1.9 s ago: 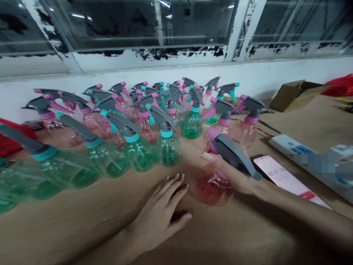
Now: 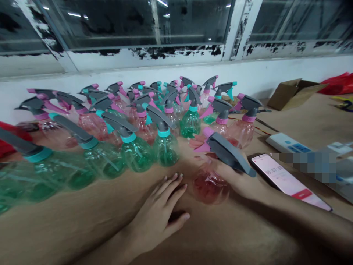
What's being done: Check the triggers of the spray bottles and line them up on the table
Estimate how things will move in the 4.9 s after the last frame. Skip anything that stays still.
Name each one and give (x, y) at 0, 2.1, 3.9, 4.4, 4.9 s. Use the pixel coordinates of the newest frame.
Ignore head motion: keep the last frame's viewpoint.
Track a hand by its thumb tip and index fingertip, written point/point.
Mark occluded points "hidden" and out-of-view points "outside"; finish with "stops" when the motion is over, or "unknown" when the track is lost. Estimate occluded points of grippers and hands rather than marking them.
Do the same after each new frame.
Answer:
right hand: (205, 160)/(213, 166) (202, 158)/(202, 162) (202, 161)/(199, 158) (202, 161)/(202, 157) (206, 183)/(209, 168)

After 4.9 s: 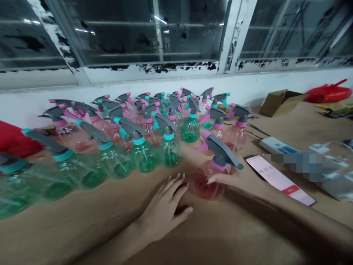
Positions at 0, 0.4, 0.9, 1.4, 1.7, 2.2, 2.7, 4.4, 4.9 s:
pink spray bottle with grey head: (213, 171) (210, 159) (194, 143) (193, 138) stops
pink spray bottle with grey head: (216, 130) (216, 130) (216, 130) (216, 130) (215, 132) (231, 141) (249, 190) hidden (219, 167)
left hand: (190, 209)/(189, 185) (190, 210)/(189, 186) (191, 210)/(189, 186) (189, 208)/(189, 185) (188, 205)/(189, 184) (202, 196)/(208, 178) (241, 219)/(223, 172) (194, 209)/(194, 174) (195, 208)/(195, 177)
right hand: (206, 177)/(209, 166) (207, 174)/(213, 153) (191, 147)/(197, 131) (202, 144)/(203, 133) (218, 134)/(223, 127) (220, 147)/(229, 137) (234, 192)/(231, 167) unknown

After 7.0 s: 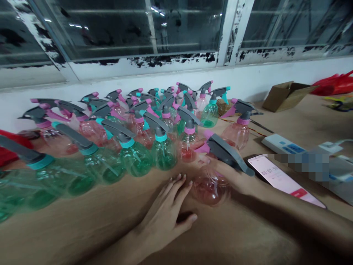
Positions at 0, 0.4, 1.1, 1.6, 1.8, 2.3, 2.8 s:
right hand: (203, 161)/(198, 163) (202, 162)/(198, 162) (202, 162)/(196, 153) (206, 162)/(203, 160) (202, 160)/(196, 158) (202, 161)/(192, 154) unknown

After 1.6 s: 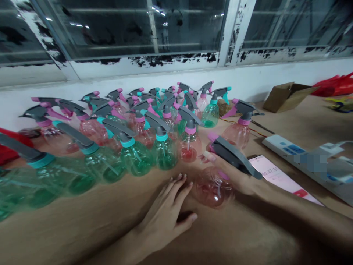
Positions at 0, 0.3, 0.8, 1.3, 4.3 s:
right hand: (207, 162)/(204, 159) (203, 160)/(197, 158) (203, 161)/(192, 154) unknown

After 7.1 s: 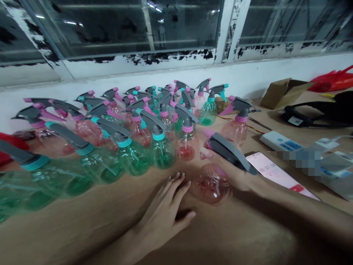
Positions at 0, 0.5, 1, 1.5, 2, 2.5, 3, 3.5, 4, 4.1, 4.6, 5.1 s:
pink spray bottle with grey head: (215, 174) (214, 173) (216, 171) (218, 168) (215, 140) (211, 133) (211, 129) stops
pink spray bottle with grey head: (237, 127) (237, 127) (237, 127) (237, 127) (237, 127) (237, 127) (237, 126) (235, 124) (238, 124) (246, 125) (239, 171) (209, 192)
left hand: (191, 212)/(191, 184) (191, 212)/(190, 184) (191, 211)/(190, 183) (192, 210)/(189, 184) (191, 209)/(190, 184) (190, 209)/(190, 185) (192, 208)/(193, 185) (225, 191)/(224, 172) (230, 180)/(233, 167) (229, 177)/(234, 164) (236, 203)/(218, 161) (213, 218)/(197, 174)
right hand: (201, 154)/(205, 159) (202, 157)/(197, 153) unknown

